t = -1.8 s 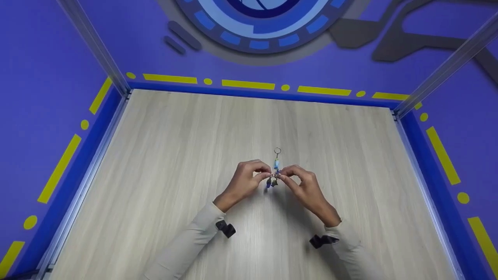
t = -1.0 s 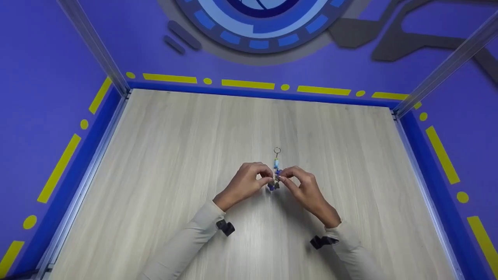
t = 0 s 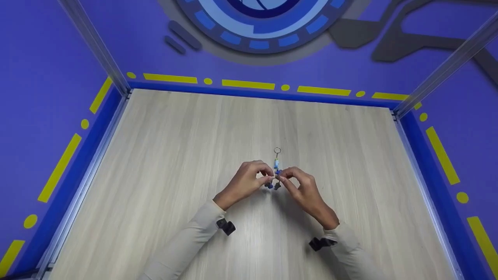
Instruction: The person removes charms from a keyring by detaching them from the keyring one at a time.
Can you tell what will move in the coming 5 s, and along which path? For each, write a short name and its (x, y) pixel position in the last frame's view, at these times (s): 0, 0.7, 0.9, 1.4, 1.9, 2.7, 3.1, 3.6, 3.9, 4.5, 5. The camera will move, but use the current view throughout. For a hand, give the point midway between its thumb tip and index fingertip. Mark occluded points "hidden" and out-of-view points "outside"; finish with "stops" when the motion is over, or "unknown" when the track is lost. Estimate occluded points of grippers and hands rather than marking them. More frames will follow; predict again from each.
metal keyring with key: (272, 180) (272, 180) (272, 181) (272, 181) (271, 182) (268, 178) (269, 178) (266, 175) (265, 173) (263, 171) (254, 167)
gray and gold charm: (277, 186) (276, 184) (274, 187) (272, 187) (272, 188) (273, 184) (272, 184) (268, 182) (265, 181) (265, 181) (273, 176)
blue elephant charm: (269, 185) (270, 185) (268, 184) (267, 186) (266, 187) (265, 184) (265, 185) (261, 181) (260, 181) (259, 179) (254, 176)
left hand: (276, 180) (273, 180) (274, 181) (273, 181) (272, 179) (269, 177) (271, 177) (268, 172) (267, 170) (265, 168) (257, 166)
right hand: (283, 181) (282, 181) (281, 182) (281, 182) (282, 184) (280, 182) (280, 180) (277, 179) (275, 178) (273, 177) (279, 174)

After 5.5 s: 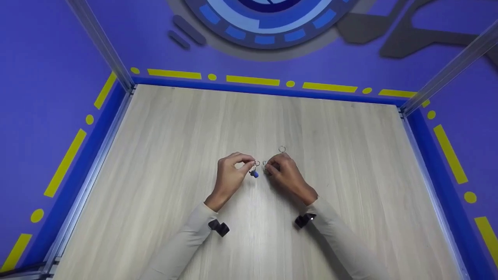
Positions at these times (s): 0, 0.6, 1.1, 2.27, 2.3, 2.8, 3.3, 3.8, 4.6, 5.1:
metal keyring with key: (255, 166) (260, 168) (271, 169) (274, 169) stops
blue elephant charm: (254, 174) (258, 175) (269, 176) (277, 178) (277, 177) (281, 176) stops
left hand: (258, 164) (263, 167) (275, 168) (273, 168) (273, 168) (276, 170) stops
right hand: (270, 169) (282, 161) (276, 174) (282, 175) (282, 175) (284, 171) (282, 173) (284, 170) (286, 171) (286, 174)

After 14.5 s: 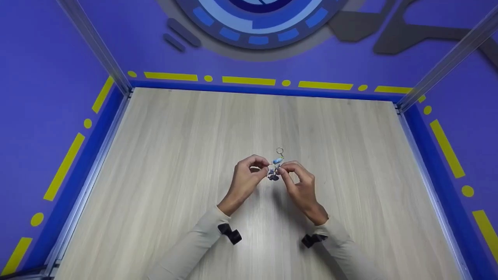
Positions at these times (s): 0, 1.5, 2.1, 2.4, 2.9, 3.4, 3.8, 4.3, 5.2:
metal keyring with key: (271, 170) (272, 172) (272, 173) (262, 171) (257, 173) (255, 172) (253, 169) (252, 165) (246, 158)
blue elephant charm: (274, 177) (276, 178) (274, 178) (278, 180) (282, 180) (284, 180) (284, 180) (287, 188) (287, 189)
left hand: (271, 169) (273, 171) (273, 172) (265, 171) (259, 171) (256, 171) (254, 169) (253, 163) (246, 159)
right hand: (282, 173) (282, 173) (282, 173) (283, 176) (290, 177) (299, 177) (299, 180) (299, 181) (304, 179)

